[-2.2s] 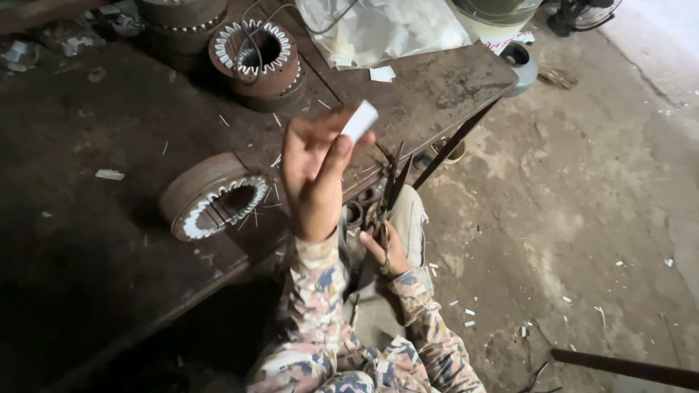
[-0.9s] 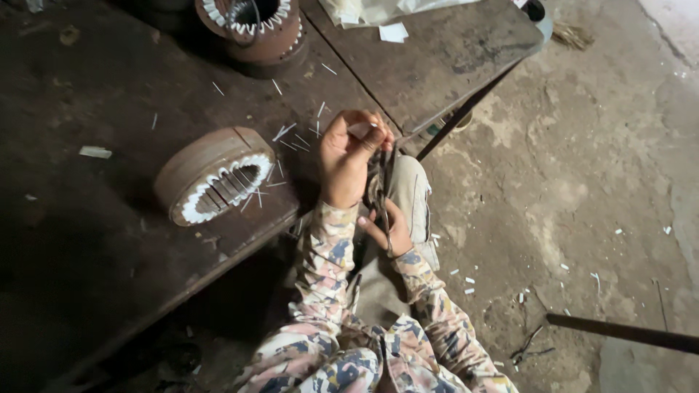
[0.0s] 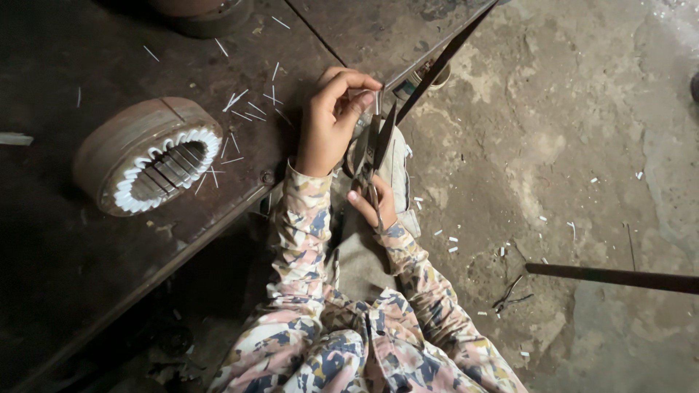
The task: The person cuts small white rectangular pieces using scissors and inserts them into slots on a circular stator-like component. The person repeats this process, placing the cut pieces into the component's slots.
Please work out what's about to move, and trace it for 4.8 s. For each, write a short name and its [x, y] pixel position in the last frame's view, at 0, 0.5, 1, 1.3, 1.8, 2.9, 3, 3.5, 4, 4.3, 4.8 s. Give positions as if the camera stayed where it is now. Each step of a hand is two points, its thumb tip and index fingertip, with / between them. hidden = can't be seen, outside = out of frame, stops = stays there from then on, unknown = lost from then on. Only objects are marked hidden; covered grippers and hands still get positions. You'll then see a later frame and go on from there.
small white insulation paper piece: [369, 102] [366, 100] [368, 101] [369, 101] [365, 101] [361, 86] [362, 85] [359, 75] [367, 87] [359, 88] [336, 85]
left hand: [371, 93]/[374, 87] [373, 91]/[371, 77] [368, 91]/[374, 77] [367, 92]/[374, 80] [366, 92]/[370, 78] [357, 85]/[366, 65] [357, 83]/[367, 66] [362, 79]/[362, 66] [371, 91]/[367, 71] [376, 91]/[361, 70] [353, 85]/[349, 73]
right hand: [349, 195]/[356, 192] [353, 192]/[357, 188] [353, 194]/[362, 198] [354, 196]/[363, 200] [353, 197]/[360, 203] [338, 194]/[344, 174] [337, 195]/[344, 174] [338, 193]/[345, 177] stops

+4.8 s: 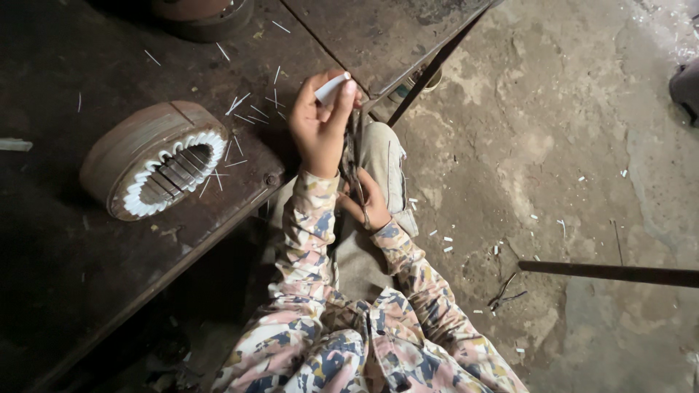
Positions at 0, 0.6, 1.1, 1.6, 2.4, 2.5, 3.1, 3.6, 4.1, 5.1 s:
large metal scissors: [354, 164] [348, 235] [365, 251] [361, 254] [363, 267] [363, 271] [364, 263] [375, 263] [386, 261] [382, 258]
small white insulation paper piece: [332, 87] [334, 148] [352, 199] [355, 205] [347, 216] [349, 220] [366, 219] [381, 230] [387, 223] [390, 215]
left hand: [349, 87]/[344, 75] [332, 161]/[341, 139] [345, 216]/[351, 179] [355, 219]/[360, 193] [355, 240]/[355, 214] [355, 244]/[357, 220] [372, 239]/[373, 216] [388, 257]/[389, 217] [386, 257]/[403, 211] [395, 232]/[384, 212]
right hand: [336, 198]/[342, 181] [333, 275]/[343, 270] [341, 292]/[358, 296] [326, 302]/[351, 297] [332, 299]/[354, 301] [331, 299]/[355, 302] [330, 302]/[341, 295] [336, 299]/[342, 276] [347, 297]/[355, 280] [350, 289]/[358, 266]

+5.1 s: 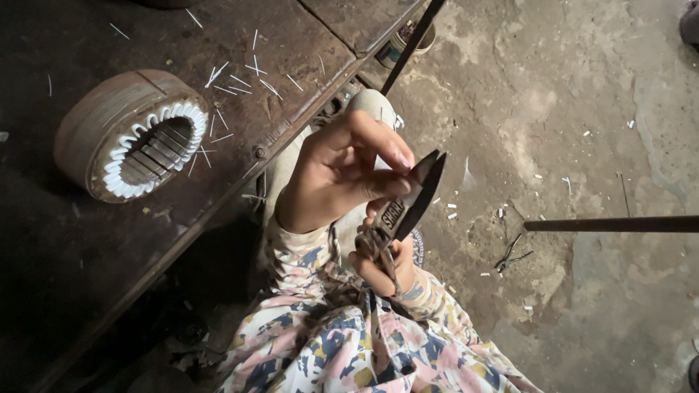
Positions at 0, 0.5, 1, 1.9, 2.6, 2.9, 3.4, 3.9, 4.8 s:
large metal scissors: [388, 227] [357, 207] [365, 196] [311, 228] stops
small white insulation paper piece: [393, 172] [311, 201] [420, 157] [465, 171] [216, 236] [209, 248] [218, 262] [178, 278] [146, 221]
round stator with white-lined slots: [132, 136] [132, 136] [132, 136] [132, 136] [132, 136] [132, 136] [132, 136] [132, 136] [126, 176]
left hand: [399, 191]/[387, 169] [286, 201]/[271, 189] [391, 167]/[383, 152] [445, 187]/[439, 184] [207, 257]/[201, 266] [197, 272]/[189, 283] [203, 276]/[189, 290] [172, 281]/[157, 296] [102, 256]/[14, 252]
right hand: [356, 260]/[364, 236] [396, 217]/[387, 205] [383, 227]/[359, 193] [482, 172]/[497, 156] [245, 232]/[234, 215] [230, 246]/[223, 228] [230, 243]/[222, 238] [180, 290]/[168, 271] [156, 230]/[151, 215]

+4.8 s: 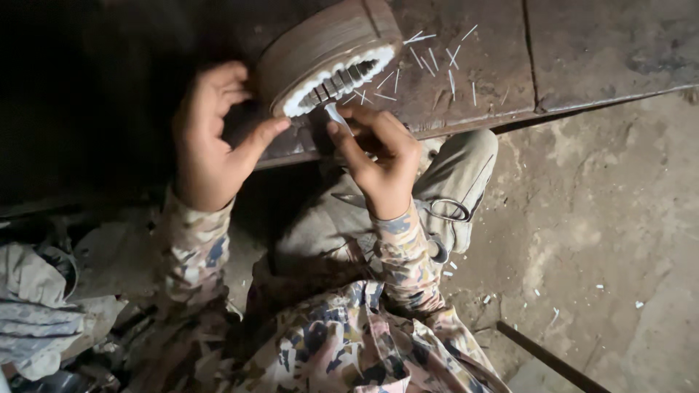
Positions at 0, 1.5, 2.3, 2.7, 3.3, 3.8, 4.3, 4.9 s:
small white insulation paper piece: [335, 115] [335, 123] [324, 126] [321, 123] [318, 119] [318, 119] [314, 121] hidden
round stator with white-lined slots: [328, 60] [325, 90] [316, 94] [316, 95] [314, 94] [313, 92] [311, 94] [337, 168]
left hand: [292, 117]/[246, 61] [304, 134]/[278, 78] [296, 144]/[281, 93] [296, 145]/[281, 93] [296, 144]/[279, 90] [297, 145]/[282, 93] [294, 147]/[279, 96] [305, 175]/[299, 105]
right hand: [335, 128]/[343, 113] [338, 143]/[343, 129] [340, 137]/[340, 128] [333, 129]/[341, 126] [327, 126]/[341, 128] [326, 125]/[342, 128] [323, 124]/[348, 127] [344, 130]/[366, 110]

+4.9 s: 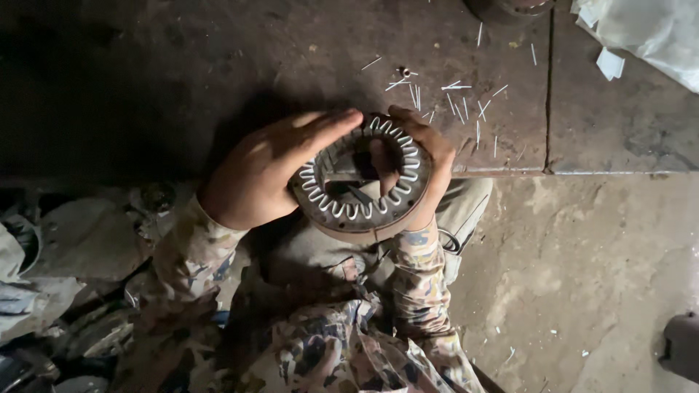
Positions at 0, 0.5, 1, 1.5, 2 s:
round stator with white-lined slots: [360, 177] [362, 170] [365, 151] [367, 107] [378, 104]
left hand: [337, 184]/[355, 116] [328, 179]/[343, 104] [336, 183]/[337, 107] [333, 147]/[307, 97] [336, 149]/[304, 97]
right hand: [379, 141]/[410, 128] [381, 141]/[416, 121] [374, 150]/[415, 105] [384, 126]/[406, 103] [394, 138]/[415, 126]

